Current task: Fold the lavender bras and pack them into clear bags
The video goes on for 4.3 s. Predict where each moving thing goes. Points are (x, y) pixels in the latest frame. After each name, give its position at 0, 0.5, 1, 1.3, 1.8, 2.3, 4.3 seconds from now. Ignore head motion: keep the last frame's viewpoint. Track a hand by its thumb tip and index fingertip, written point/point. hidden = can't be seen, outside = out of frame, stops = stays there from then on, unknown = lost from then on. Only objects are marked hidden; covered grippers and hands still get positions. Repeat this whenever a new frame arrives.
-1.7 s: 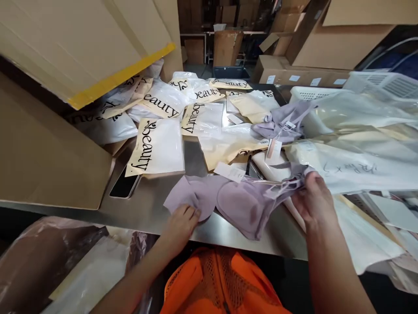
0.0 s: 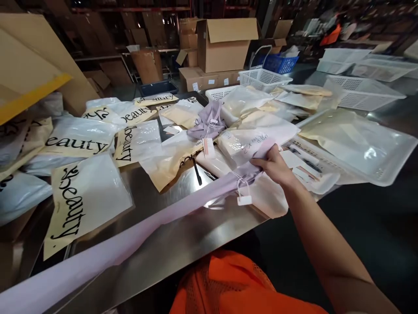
lavender bra with hang tags: (157, 222) (136, 253) (140, 244) (167, 221) (164, 226) (166, 223) (161, 229)
right hand: (252, 159)/(266, 151) (207, 197)/(210, 192) (202, 188)/(199, 195) (200, 202)/(195, 195) (231, 200)/(230, 203) (251, 226)/(261, 220) (205, 161)/(208, 159)

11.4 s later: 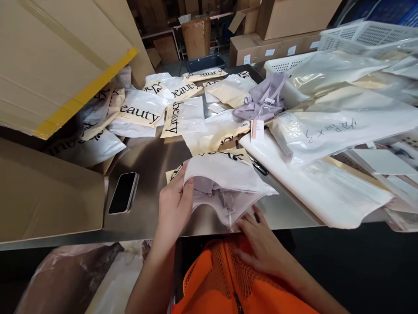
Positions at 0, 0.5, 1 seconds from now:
clear and cream 'beauty' bag: (223, 181) (225, 183) (226, 194)
left hand: (193, 180)/(196, 169) (203, 215)/(208, 208) (193, 248)/(194, 268)
right hand: (235, 240)/(229, 227) (240, 200)/(231, 199) (252, 197)/(248, 192)

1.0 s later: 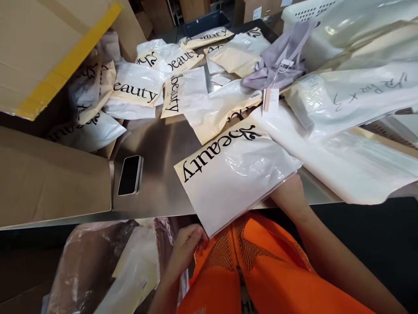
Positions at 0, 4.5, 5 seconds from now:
clear and cream 'beauty' bag: (236, 173) (247, 86) (247, 86)
clear and cream 'beauty' bag with barcode sticker: (185, 92) (198, 146) (205, 170)
left hand: (204, 225)/(206, 242) (165, 178)/(172, 173) (250, 192)/(260, 206)
right hand: (265, 174)/(261, 170) (235, 122)/(241, 129) (245, 188)/(254, 199)

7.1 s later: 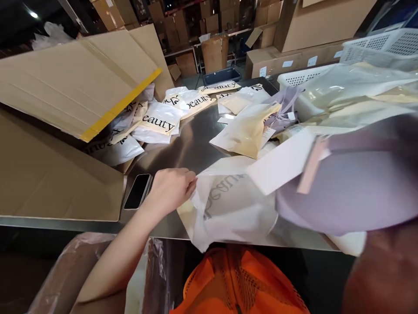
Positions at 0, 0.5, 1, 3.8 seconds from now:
clear and cream 'beauty' bag with barcode sticker: (229, 201) (213, 198) (196, 176) (196, 176)
lavender bra with hang tags: hidden hidden (211, 204) (206, 217)
left hand: (192, 180)/(185, 187) (200, 208)/(194, 212) unknown

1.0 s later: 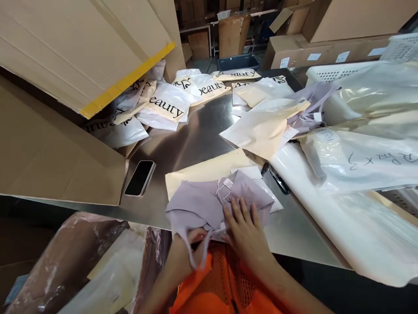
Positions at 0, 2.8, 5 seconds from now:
lavender bra with hang tags: (219, 202) (212, 215) (209, 207)
right hand: (229, 224)/(226, 205) (323, 186)/(322, 171) (305, 219)/(308, 226)

